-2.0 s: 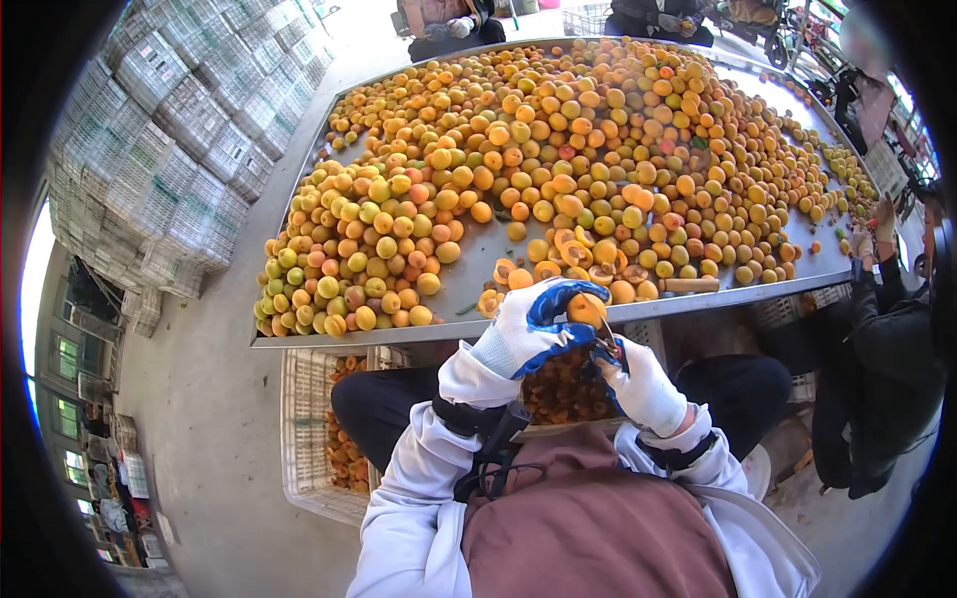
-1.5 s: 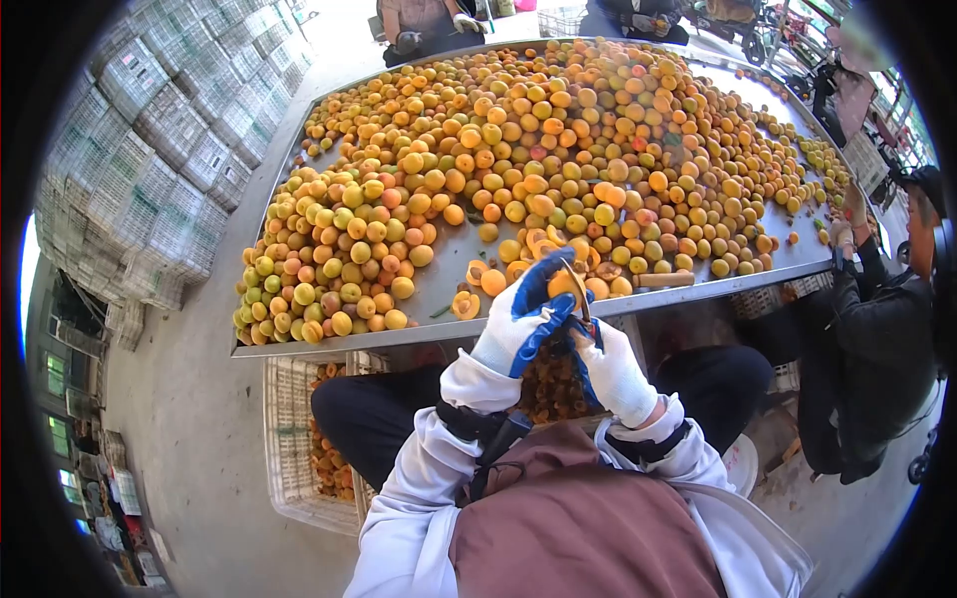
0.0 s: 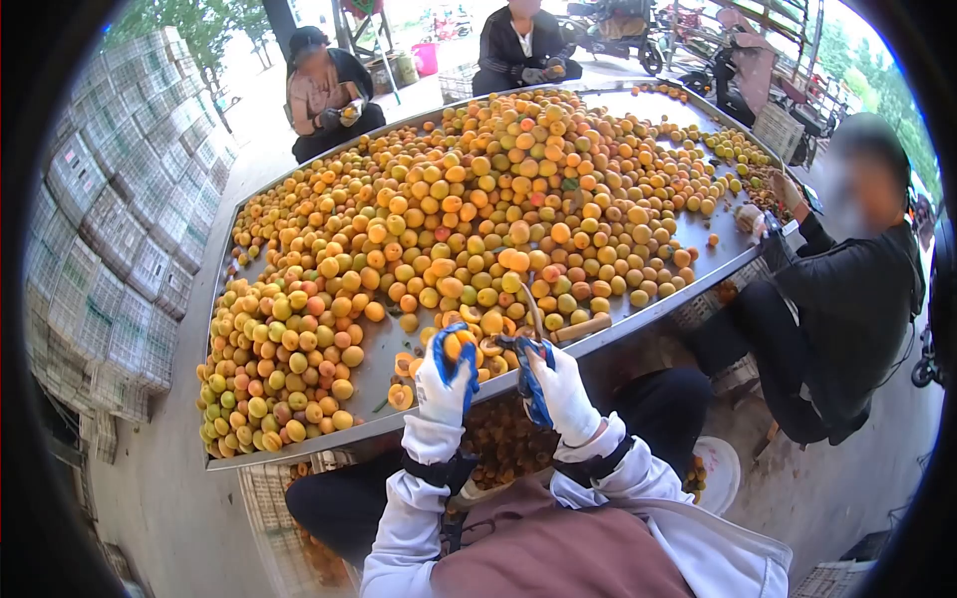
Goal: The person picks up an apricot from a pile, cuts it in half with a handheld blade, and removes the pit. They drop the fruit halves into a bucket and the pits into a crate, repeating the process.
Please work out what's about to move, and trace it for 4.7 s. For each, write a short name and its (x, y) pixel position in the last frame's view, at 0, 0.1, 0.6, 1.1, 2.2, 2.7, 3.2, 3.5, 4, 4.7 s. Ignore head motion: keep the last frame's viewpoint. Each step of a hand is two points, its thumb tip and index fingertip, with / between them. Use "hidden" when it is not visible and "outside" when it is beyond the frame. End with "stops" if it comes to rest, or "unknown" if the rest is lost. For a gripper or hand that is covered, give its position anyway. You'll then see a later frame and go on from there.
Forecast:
small curved knife: (537, 323) (524, 322) (561, 309) (460, 325) (530, 343) (554, 334) (548, 345) (524, 367) (478, 412) (497, 393)
orange apricot: (458, 345) (493, 360) (463, 336) (449, 328) hidden hidden hidden hidden hidden hidden
orange apricot: (449, 287) (449, 287) (449, 287) (449, 287) (449, 287) (440, 267) (450, 270) (434, 329) (438, 392) (481, 376)
left hand: (473, 350)/(470, 335) (502, 369)/(489, 340) (450, 333)/(480, 322) (435, 325)/(455, 313) (238, 476)/(220, 465) (455, 268)/(428, 268) (460, 275)/(449, 255) (428, 341)/(424, 309) (442, 410)/(439, 377) (469, 380)/(488, 363)
right hand: (524, 347)/(518, 362) (517, 341)/(508, 350) (537, 328)/(521, 332) (453, 339)/(468, 327) (518, 352)/(519, 345) (546, 345)/(549, 329) (540, 358)/(543, 345) (515, 380)/(515, 372) (481, 430)/(477, 420) (488, 410)/(482, 404)

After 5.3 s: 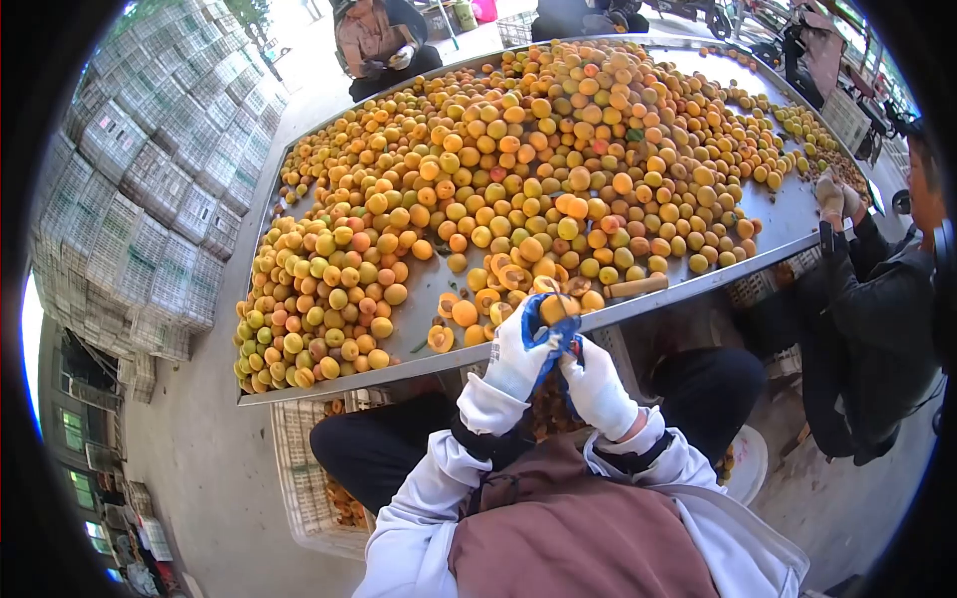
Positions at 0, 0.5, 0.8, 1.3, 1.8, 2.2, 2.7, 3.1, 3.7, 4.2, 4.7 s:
small curved knife: (570, 321) (552, 292) (598, 277) (576, 277) (584, 253) (482, 321) (638, 269) (658, 273) (584, 304) (553, 332) (565, 338)
orange apricot: (558, 309) (566, 303) (546, 296) (543, 320) (326, 347) (459, 331) hidden hidden hidden hidden hidden
orange apricot: hidden hidden hidden hidden hidden hidden hidden hidden (543, 248) (513, 294) (547, 313)
left hand: (561, 317)/(560, 308) (549, 301)/(564, 303) (551, 308)/(543, 283) (535, 310)/(545, 310) (321, 343)/(363, 339) (414, 320)/(456, 309) (283, 401)/(269, 387) (575, 217)/(561, 184) (547, 260)/(546, 228) (526, 311)/(520, 271) (548, 321)/(555, 302)
right hand: (559, 349)/(550, 346) (547, 344)/(537, 356) (588, 294)/(580, 311) (561, 307)/(544, 311) (558, 277)/(553, 283) (482, 331)/(488, 300) (611, 294)/(602, 285) (648, 285)/(647, 272) (586, 331)/(578, 326) (551, 362)/(543, 353) (555, 356)/(550, 348)

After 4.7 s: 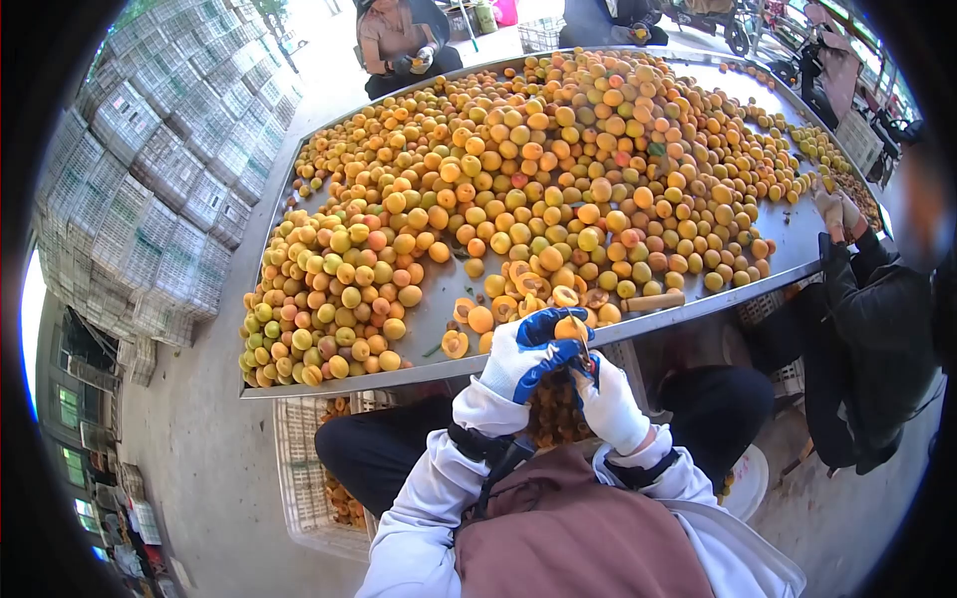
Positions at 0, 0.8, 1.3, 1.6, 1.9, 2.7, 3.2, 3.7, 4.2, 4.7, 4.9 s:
small curved knife: (585, 356) (589, 339) (586, 317) (608, 304) (482, 335) (484, 258) (571, 338) (553, 377) (564, 374) (564, 363) (566, 342)
orange apricot: (571, 330) (533, 305) (545, 351) (570, 337) (462, 356) hidden hidden hidden hidden hidden hidden
orange apricot: hidden hidden hidden hidden hidden (491, 279) (476, 324) (503, 342) (540, 347) (549, 350) (560, 343)
left hand: (573, 339)/(580, 320) (535, 307)/(544, 297) (544, 352)/(553, 328) (511, 315)/(513, 298) (426, 332)/(473, 332) (420, 358)/(434, 333) (462, 342)/(477, 293) (509, 366)/(510, 307) (535, 354)/(553, 329) (548, 355)/(556, 328) (550, 342)/(571, 336)
right hand: (574, 374)/(570, 365) (580, 348)/(569, 357) (567, 339)/(554, 344) (581, 324)/(571, 327) (481, 355)/(488, 310) (503, 301)/(507, 259) (552, 367)/(549, 352) (556, 404)/(561, 398) (546, 398)/(545, 396) (556, 391)/(545, 392) (556, 380)/(547, 376)

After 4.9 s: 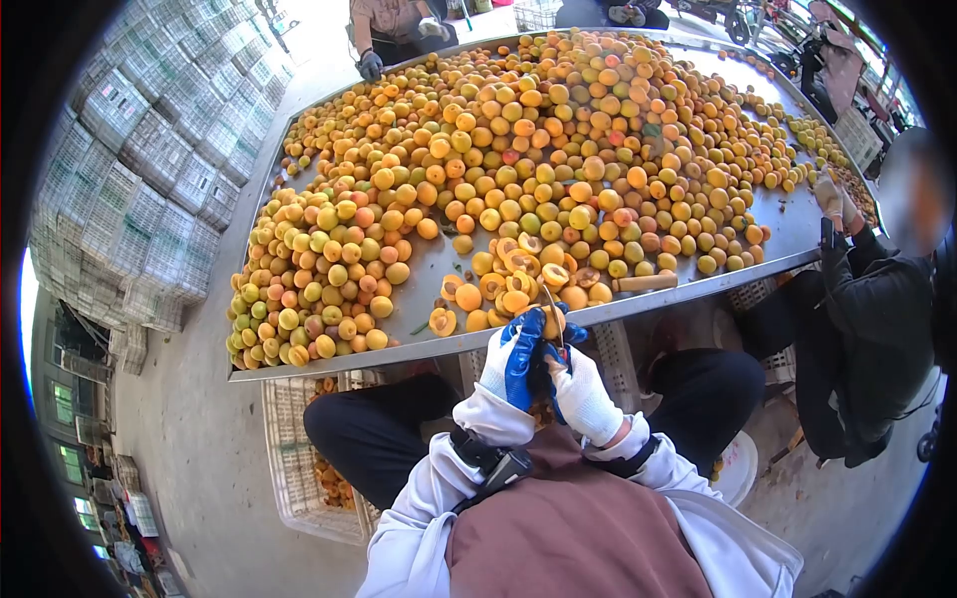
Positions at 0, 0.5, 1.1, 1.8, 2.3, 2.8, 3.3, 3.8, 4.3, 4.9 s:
small curved knife: (556, 321) (551, 304) (582, 285) (624, 278) (542, 318) (639, 295) (690, 300) (681, 305) (617, 327) (603, 317)
orange apricot: (550, 321) (557, 322) (560, 331) (581, 310) (378, 370) hidden hidden hidden hidden hidden
orange apricot: hidden hidden hidden hidden hidden hidden hidden (650, 209) (602, 272) (599, 292)
left hand: (540, 320)/(562, 315) (560, 314)/(564, 321) (564, 340)/(560, 303) (518, 283)/(504, 262) (349, 350)/(373, 339) (333, 340)/(310, 317) (639, 189)/(640, 153) (657, 232)/(653, 190) (599, 291)/(599, 245) (598, 293)/(602, 270)
right hand: (546, 360)/(536, 355) (552, 352)/(534, 354) (577, 318)/(565, 319) (591, 302)/(580, 302) (528, 333)/(529, 301) (621, 311)/(617, 301) (672, 314)/(667, 296) (670, 314)/(663, 301) (609, 343)/(603, 345) (587, 337)/(576, 335)

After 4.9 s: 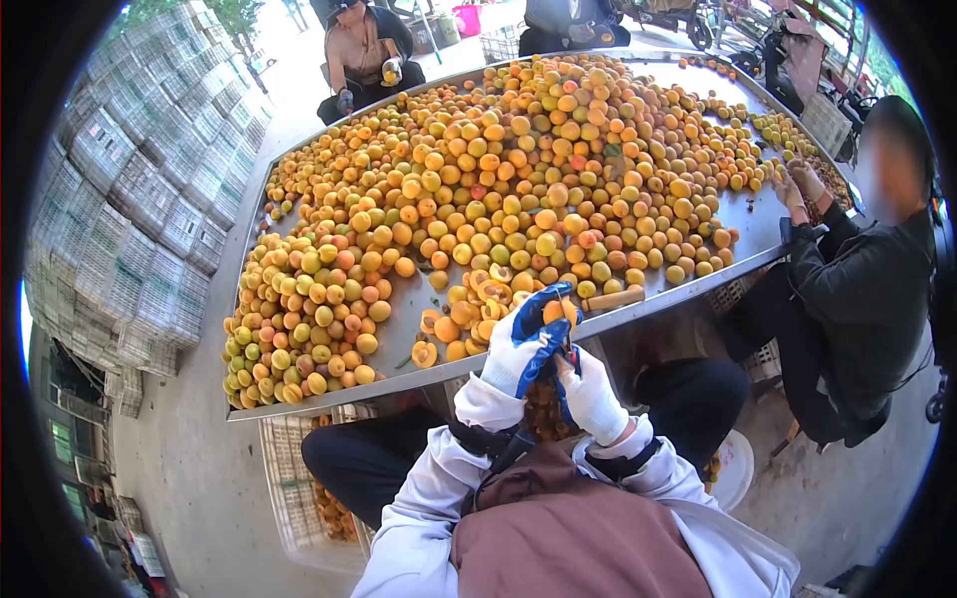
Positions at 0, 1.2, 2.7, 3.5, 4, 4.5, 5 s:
small curved knife: (570, 336) (540, 314) (467, 341) (617, 309) (617, 310) (549, 349) (551, 343)
orange apricot: (559, 314) (549, 331) (425, 360) hidden hidden hidden hidden
orange apricot: hidden hidden hidden hidden (544, 223) (521, 311) (538, 319)
left hand: (557, 314)/(562, 293) (544, 326)/(551, 327) (376, 348)/(424, 339) (536, 230)/(519, 204) (550, 236)/(547, 209) (522, 323)/(523, 289) (528, 325)/(541, 303)
right hand: (556, 357)/(545, 355) (544, 363)/(529, 365) (468, 353)/(468, 319) (600, 318)/(596, 306) (606, 321)/(599, 313) (541, 369)/(536, 362) (541, 355)/(533, 347)

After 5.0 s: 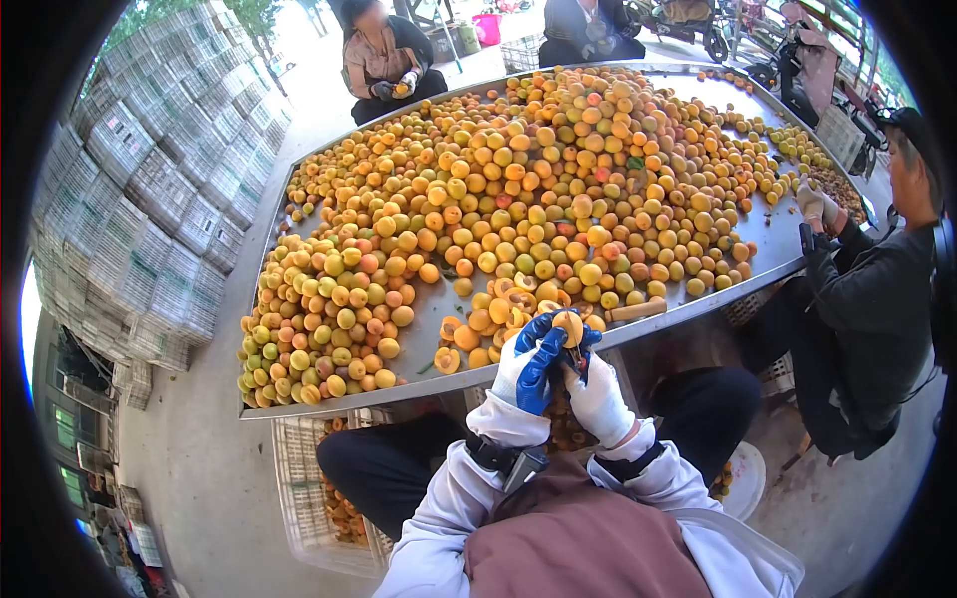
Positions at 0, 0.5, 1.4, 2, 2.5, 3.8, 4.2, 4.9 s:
small curved knife: (577, 351) (583, 347) (613, 338) (604, 319) (532, 331) (644, 321) (578, 348) (571, 348)
orange apricot: (567, 327) (573, 329) (537, 330) (566, 354) (458, 350) hidden hidden hidden
yellow-orange apricot: hidden hidden hidden hidden hidden (582, 276) (546, 308) (558, 320)
left hand: (558, 333)/(570, 311) (566, 323)/(578, 312) (550, 338)/(545, 315) (515, 319)/(526, 310) (426, 339)/(460, 336) (587, 284)/(581, 264) (556, 323)/(551, 289) (567, 322)/(569, 316)
right hand: (567, 363)/(559, 355) (569, 366)/(563, 361) (587, 359)/(577, 362) (572, 346)/(561, 343) (525, 347)/(529, 312) (633, 331)/(628, 335) (572, 370)/(566, 366) (558, 359)/(551, 357)

